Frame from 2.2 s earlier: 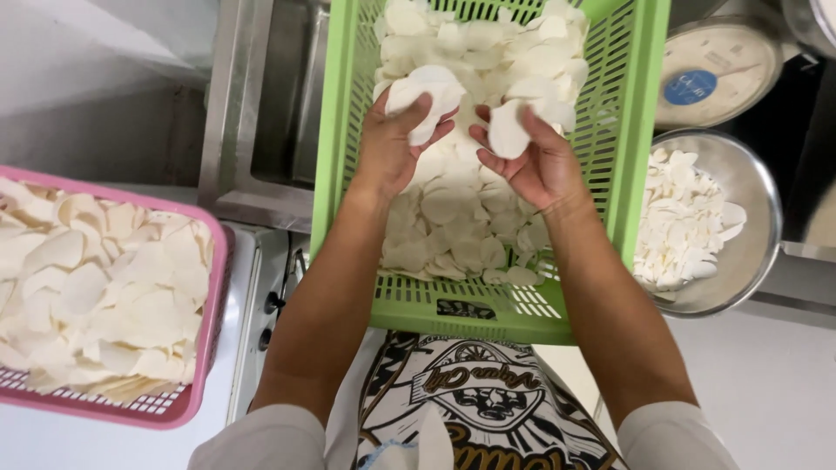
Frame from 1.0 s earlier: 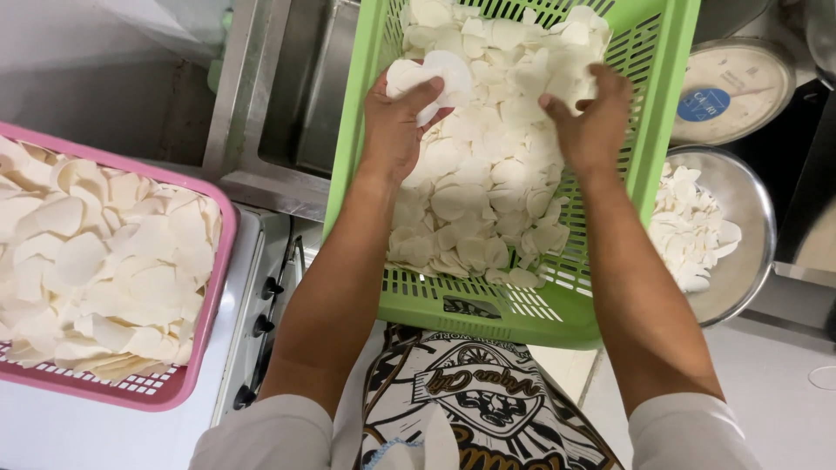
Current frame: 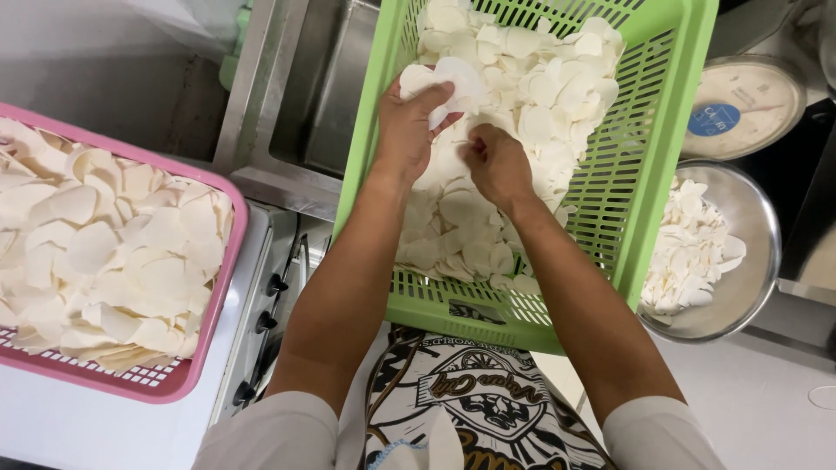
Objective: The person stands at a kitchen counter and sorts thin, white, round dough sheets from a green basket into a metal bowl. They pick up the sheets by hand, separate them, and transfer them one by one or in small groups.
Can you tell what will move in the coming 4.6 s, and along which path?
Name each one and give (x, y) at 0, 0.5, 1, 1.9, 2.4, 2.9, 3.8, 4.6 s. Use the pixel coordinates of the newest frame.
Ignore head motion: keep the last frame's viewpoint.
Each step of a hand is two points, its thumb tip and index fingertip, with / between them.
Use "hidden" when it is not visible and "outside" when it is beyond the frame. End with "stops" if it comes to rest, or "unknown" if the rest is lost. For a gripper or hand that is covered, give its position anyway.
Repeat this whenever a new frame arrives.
stack of round white dough sheets: (443, 86) (439, 84) (438, 84) (439, 88) (442, 83) (438, 87) (470, 96) (503, 126)
left hand: (451, 86)/(428, 69) (446, 84)/(429, 69) (446, 84)/(431, 71) (449, 85)/(434, 77) (450, 83)/(435, 69) (447, 85)/(433, 73) (482, 94)/(446, 67) (516, 131)/(498, 118)
right hand: (466, 148)/(476, 153) (483, 143)/(472, 141) (440, 141)/(445, 147) (477, 156)/(480, 156) (669, 172)/(673, 169) (496, 123)/(493, 119) (670, 172)/(690, 164) (738, 209)/(768, 209)

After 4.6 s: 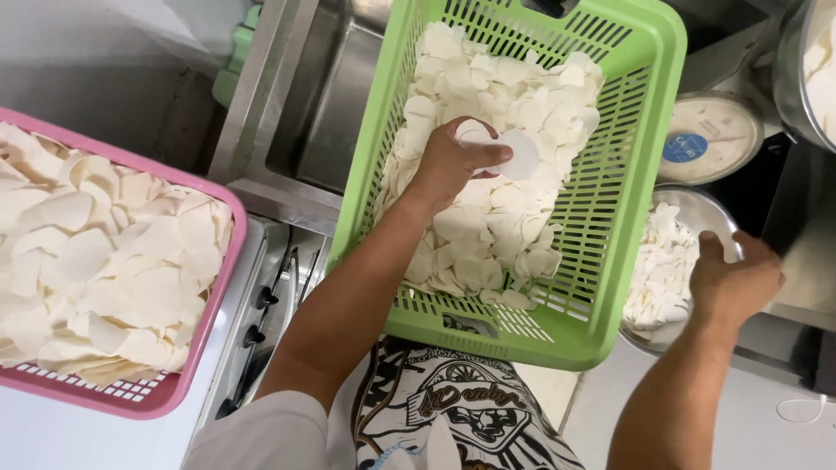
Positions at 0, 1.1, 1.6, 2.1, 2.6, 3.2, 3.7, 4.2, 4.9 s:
stack of round white dough sheets: (498, 148) (493, 157) (483, 148) (482, 150) (480, 149) (473, 149) (470, 137) (476, 141) (477, 135)
curled white dough sheet: hidden hidden hidden hidden (510, 155) (545, 128) (544, 129) hidden hidden
left hand: (510, 152)/(493, 140) (497, 160)/(497, 139) (495, 153)/(490, 136) (501, 152)/(492, 139) (498, 158)/(489, 142) (477, 156)/(488, 126) (479, 126)/(486, 129) (491, 134)/(488, 138) (485, 125)/(468, 140)
right hand: (710, 231)/(737, 231) (531, 152)/(527, 152) (538, 139)/(557, 135) (508, 155)/(534, 135) (500, 164)/(507, 162) (553, 154)/(560, 108) (540, 123)/(537, 144) (501, 162)/(506, 153) (695, 251)/(728, 246)

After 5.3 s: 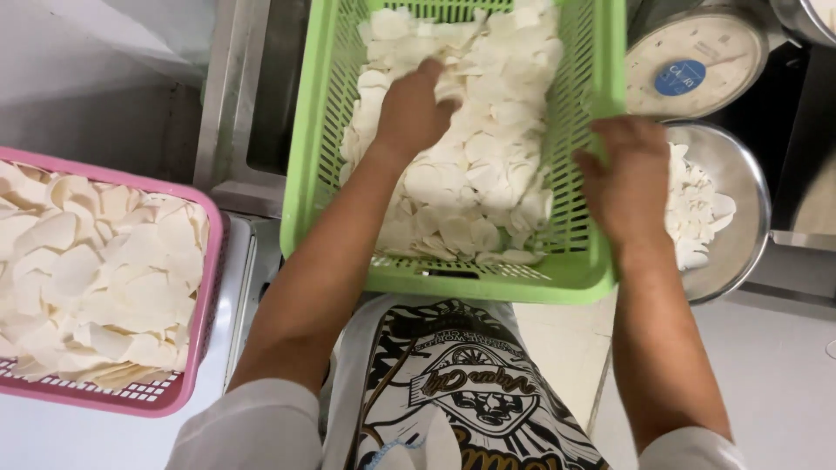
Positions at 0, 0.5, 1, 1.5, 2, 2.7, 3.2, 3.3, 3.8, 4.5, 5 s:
green plastic basket: (457, 120) (428, 130) (458, 141) (501, 116) (507, 161) (512, 180) stops
handful of white dough sheets: hidden hidden hidden hidden hidden hidden hidden hidden (478, 261) (528, 225) (544, 249)
left hand: (457, 100)/(440, 66) (408, 92)/(396, 69) (320, 104)/(298, 95) (371, 61)/(359, 55) (375, 158)/(355, 137) (384, 225)/(349, 189) (446, 279)/(443, 251) (452, 288)/(445, 251) (472, 284)/(464, 242) (500, 236)/(495, 226) (486, 241)/(479, 216)
right hand: (576, 156)/(593, 125) (561, 192)/(583, 150) (573, 251)/(602, 220) (605, 218)/(634, 186) (635, 252)/(660, 217) (638, 259)/(660, 233) (480, 272)/(491, 230) (484, 271)/(497, 226) (472, 295)/(474, 261) (553, 231)/(524, 218) (541, 248)/(528, 215)

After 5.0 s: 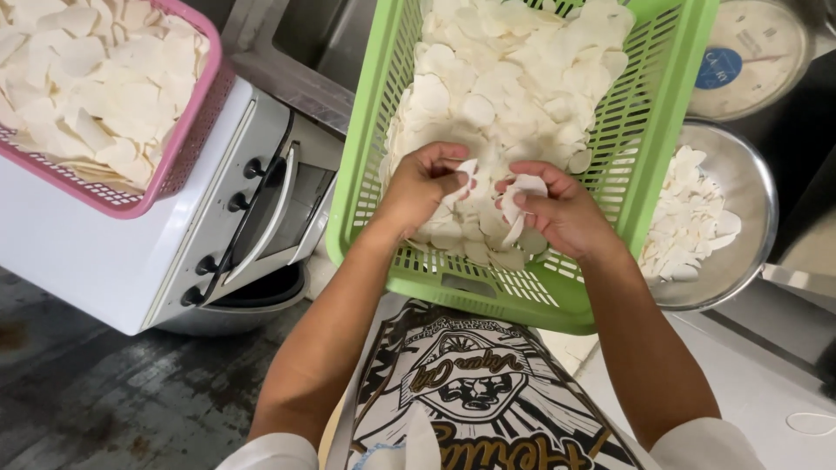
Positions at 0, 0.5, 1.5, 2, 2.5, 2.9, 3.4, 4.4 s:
torn white dough piece: (462, 180) (438, 162) (460, 160) (681, 206) hidden hidden hidden hidden
small round white dough sheet: hidden hidden hidden (775, 275) (784, 266) (678, 215) (678, 215) hidden
left hand: (465, 177)/(466, 153) (452, 179)/(446, 154) (463, 164)/(468, 149) (674, 202)/(695, 194) (762, 223)/(765, 196) (667, 224)/(676, 212) (597, 201)/(609, 185) (419, 205)/(412, 185)
right hand: (517, 200)/(515, 168) (515, 221)/(510, 190) (707, 194)/(727, 176) (790, 227)/(815, 215) (813, 212)/outside (716, 195)/(719, 176) (689, 211)/(698, 206) (426, 233)/(443, 217)

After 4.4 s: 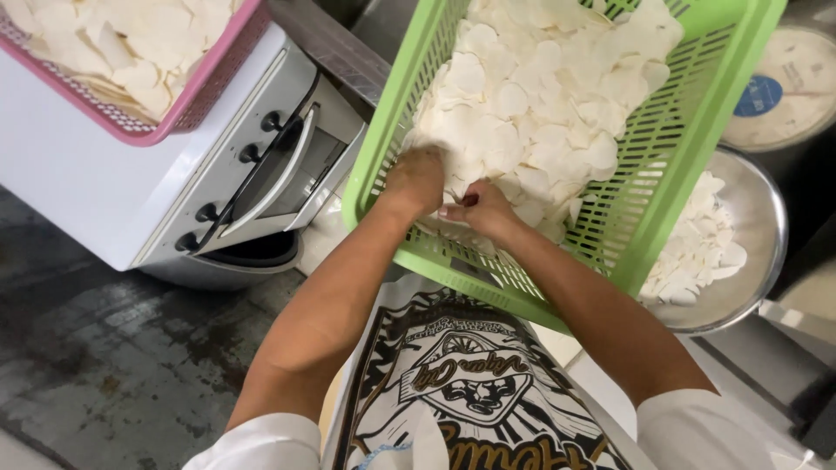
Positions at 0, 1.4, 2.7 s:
left hand: (437, 187)/(432, 167) (503, 164)/(498, 148) (402, 263)/(399, 246)
right hand: (440, 216)/(459, 204) (544, 171)/(540, 164) (535, 186)/(535, 169)

